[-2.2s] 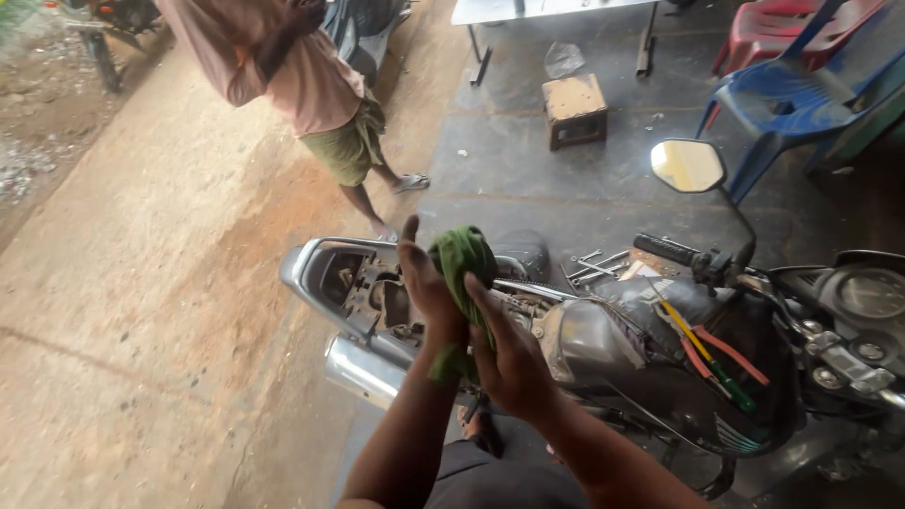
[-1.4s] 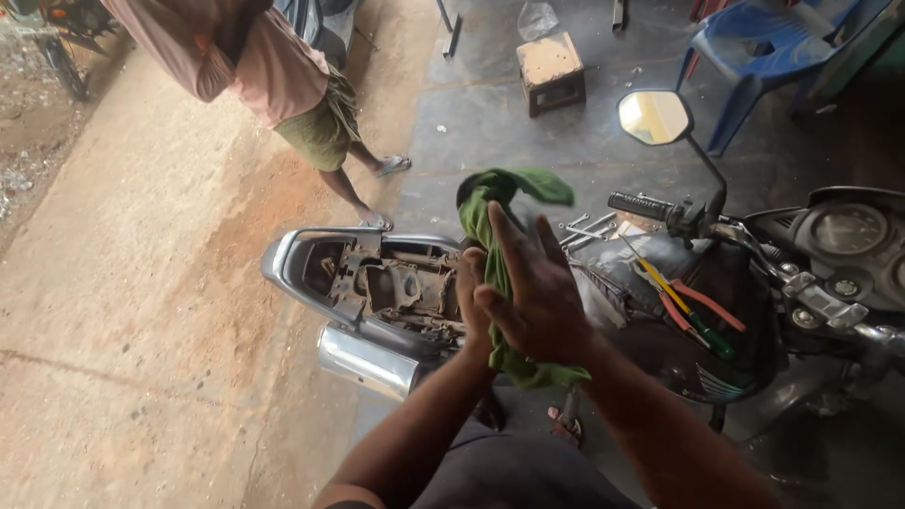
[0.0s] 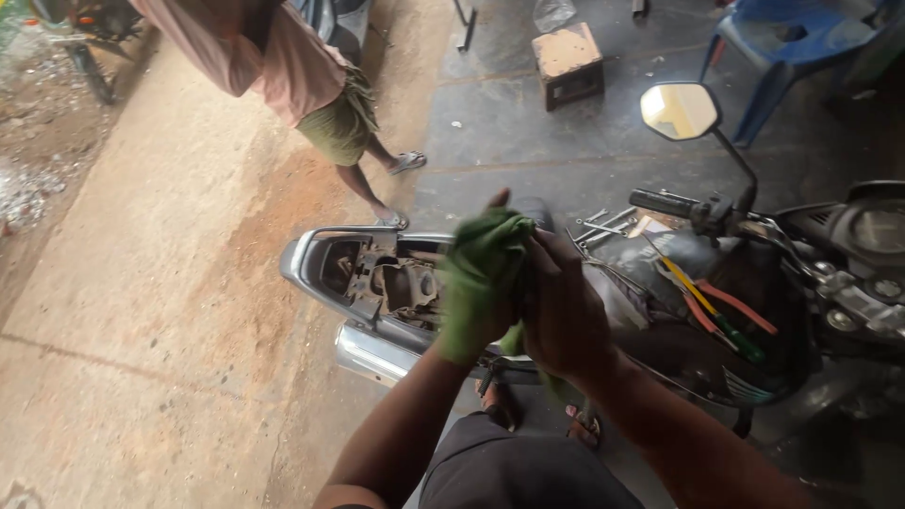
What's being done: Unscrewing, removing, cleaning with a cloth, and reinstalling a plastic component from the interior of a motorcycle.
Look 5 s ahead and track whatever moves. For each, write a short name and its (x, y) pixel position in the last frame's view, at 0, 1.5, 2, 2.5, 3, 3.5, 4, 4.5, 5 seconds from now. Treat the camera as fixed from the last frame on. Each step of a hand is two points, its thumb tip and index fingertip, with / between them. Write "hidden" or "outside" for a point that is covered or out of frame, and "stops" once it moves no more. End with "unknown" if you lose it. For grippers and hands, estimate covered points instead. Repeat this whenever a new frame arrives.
green cloth: (481, 271) (407, 284) (395, 352) (232, 329) (283, 317) (414, 339) (365, 371) (391, 329) (294, 270)
black rubber intake duct: hidden hidden (234, 322) (274, 321) (310, 320) (344, 319) (357, 309) (263, 310) (286, 308)
left hand: (507, 253)/(500, 209) (441, 278)/(419, 232) (261, 316)/(179, 269) (268, 324)/(191, 285) (311, 312)/(255, 273) (339, 327)/(323, 268) (371, 316)/(338, 265) (270, 315)/(217, 266) (328, 294)/(326, 260)
right hand: (535, 286)/(545, 237) (396, 339)/(394, 289) (407, 340)/(404, 321) (211, 399)/(221, 340) (294, 358)/(272, 332) (430, 339)/(414, 329) (345, 300)/(335, 277) (377, 334)/(372, 321) (289, 333)/(294, 291)

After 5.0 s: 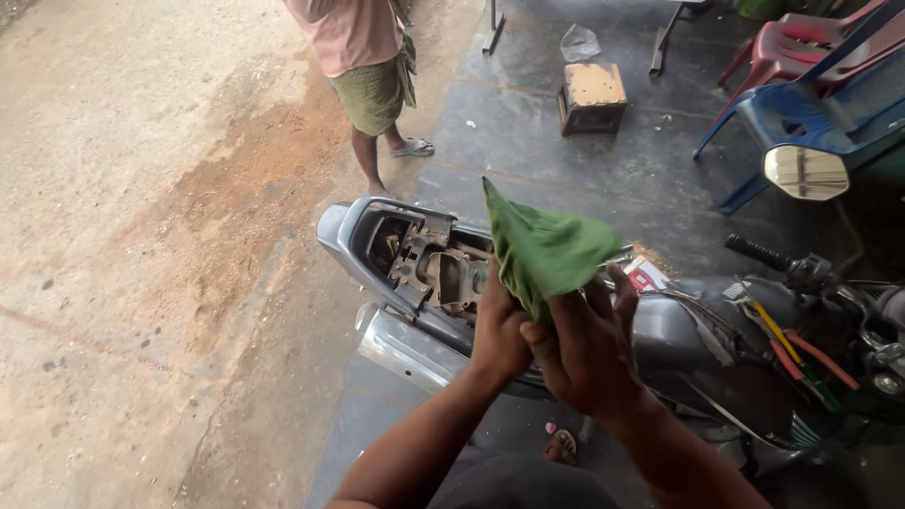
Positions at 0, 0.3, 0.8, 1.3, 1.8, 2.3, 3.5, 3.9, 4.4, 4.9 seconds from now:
green cloth: (544, 252) (522, 265) (551, 285) (689, 286) (636, 339) (643, 280) (621, 320) (618, 339) (595, 276) (600, 310)
black rubber intake duct: (499, 291) (510, 292) (527, 294) (550, 282) (532, 319) (542, 319) (584, 320) (610, 289) (562, 286) (563, 269)
left hand: (539, 284)/(531, 244) (536, 282)/(520, 250) (540, 286)/(504, 225) (525, 270)/(580, 253) (548, 267)/(568, 285) (555, 271)/(563, 281) (592, 297)/(591, 284) (612, 298)/(607, 274) (554, 262)/(565, 272) (571, 263)/(562, 259)
right hand: (526, 323)/(532, 275) (535, 322)/(539, 297) (576, 328)/(571, 307) (725, 322)/(705, 284) (691, 311)/(666, 309) (641, 329)/(633, 313) (611, 346)/(601, 335) (657, 289)/(648, 284) (575, 330)/(586, 300) (593, 307)/(605, 274)

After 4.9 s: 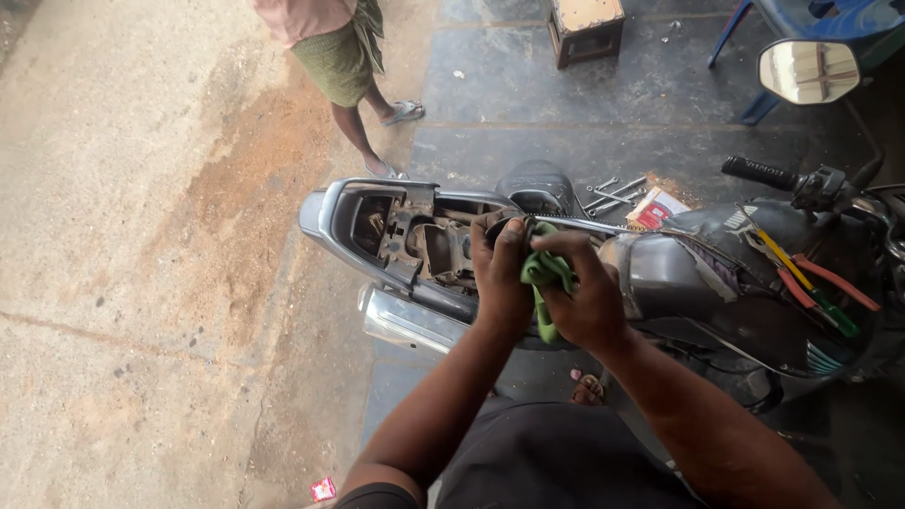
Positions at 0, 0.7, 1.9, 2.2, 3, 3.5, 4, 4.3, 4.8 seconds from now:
green cloth: (546, 279) (552, 276) (736, 238) stops
black rubber intake duct: (509, 235) (557, 240) (531, 222) (531, 226) (530, 234) (530, 240) (529, 250) (536, 242) (536, 242)
left hand: (515, 228)/(510, 222) (530, 243)/(523, 230) (531, 241)/(517, 239) (536, 249)/(520, 247) (527, 261)/(519, 253) (529, 255)/(518, 257) (526, 261)/(514, 261) (524, 253)/(513, 250) (523, 272)/(524, 282)
right hand: (540, 275)/(544, 240) (545, 289)/(585, 212) (638, 211)/(640, 206) (634, 224)/(638, 225) (630, 236)/(642, 235) (630, 239)/(641, 237) (624, 232)/(636, 229) (628, 212)/(638, 204) (783, 272)/(794, 268)

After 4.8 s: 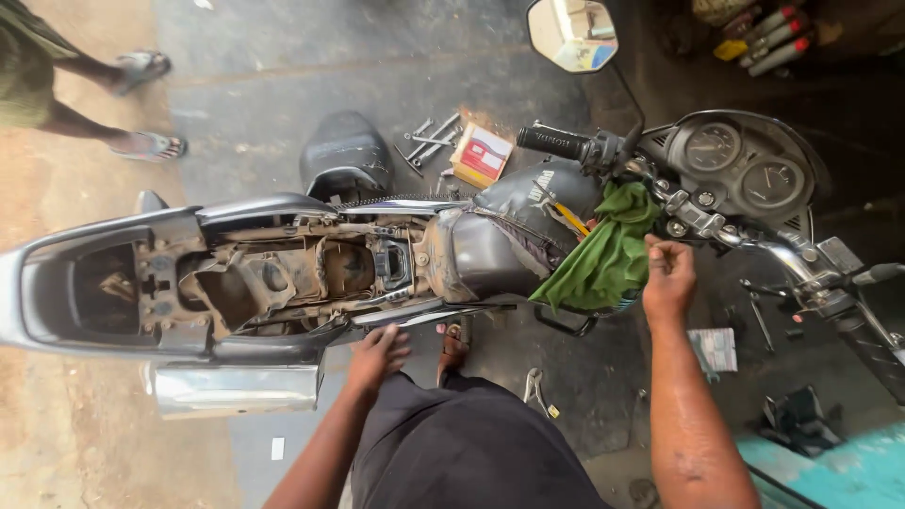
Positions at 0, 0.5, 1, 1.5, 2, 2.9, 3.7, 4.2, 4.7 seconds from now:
green cloth: (605, 254) (609, 277) (493, 303) (421, 287) (480, 307) (410, 386) outside outside outside
dusty black plastic cover: (247, 286) (247, 286) (247, 286) (287, 288) (385, 291) (309, 417) (360, 468) outside outside
left hand: (394, 330)/(400, 331) (510, 300)/(518, 274) (351, 322)/(340, 312) (265, 301)/(267, 297) (426, 329)/(415, 287) (261, 453)/(321, 360) (225, 484)/(293, 448) outside outside
right hand: (643, 253)/(651, 245) (625, 286)/(625, 277) (497, 273)/(498, 264) (483, 268)/(482, 245) (398, 396)/(377, 322) outside/(334, 471) outside outside outside

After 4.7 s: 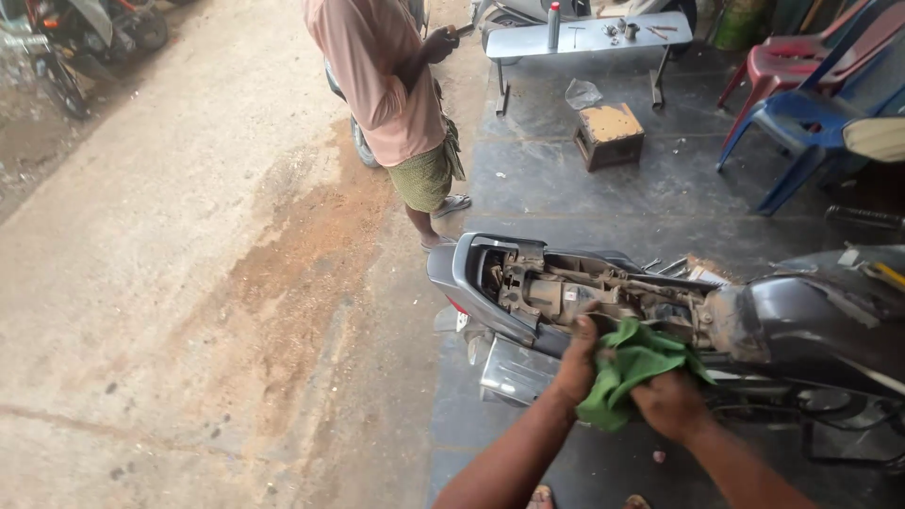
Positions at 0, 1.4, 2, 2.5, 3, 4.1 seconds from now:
green cloth: (629, 368) (589, 342) (715, 330) (677, 310) outside outside
dusty black plastic cover: (608, 346) (585, 361) (616, 349) (691, 380) (813, 316) (859, 273)
left hand: (580, 316)/(609, 302) (552, 315)/(567, 306) (604, 359)/(589, 306) (683, 363)/(681, 349) (771, 320)/(742, 245) (822, 251)/(770, 212)
right hand: (629, 381)/(610, 355) (587, 364)/(586, 353) (737, 334)/(723, 320) (714, 348)/(705, 316) outside/(899, 271) outside

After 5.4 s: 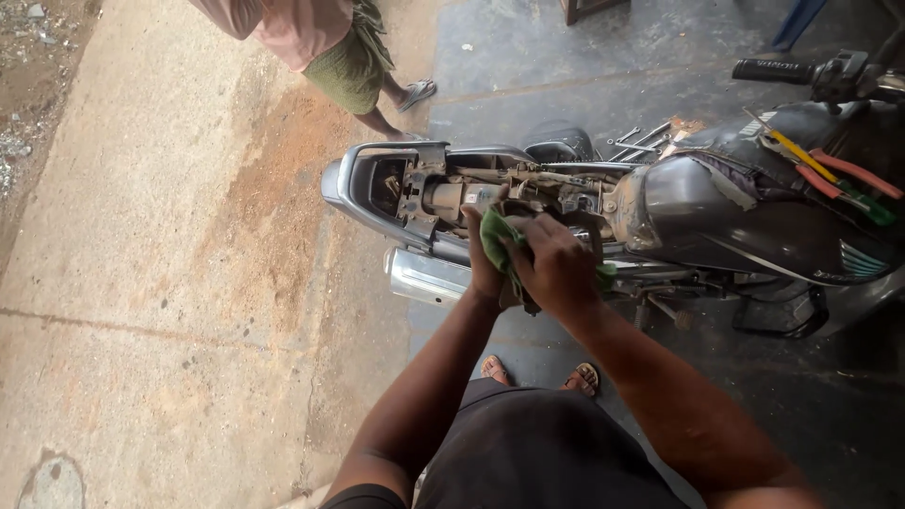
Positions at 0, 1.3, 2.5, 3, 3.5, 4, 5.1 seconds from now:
green cloth: (501, 238) (484, 292) (358, 247) (368, 194) (325, 247) (386, 252) (323, 245)
dusty black plastic cover: (520, 247) (476, 227) (332, 233) (353, 250) (332, 248) (317, 239) (358, 265)
left hand: (463, 209)/(514, 187) (404, 213)/(433, 201) (297, 203)/(326, 199) (308, 223)/(346, 220) (288, 216)/(344, 221) (290, 214)/(319, 227) (332, 228)/(352, 229)
right hand: (500, 240)/(508, 226) (512, 316)/(519, 291) (338, 266)/(367, 242) (345, 219)/(376, 212) (333, 257)/(322, 238) (395, 241)/(391, 221) (315, 270)/(316, 231)

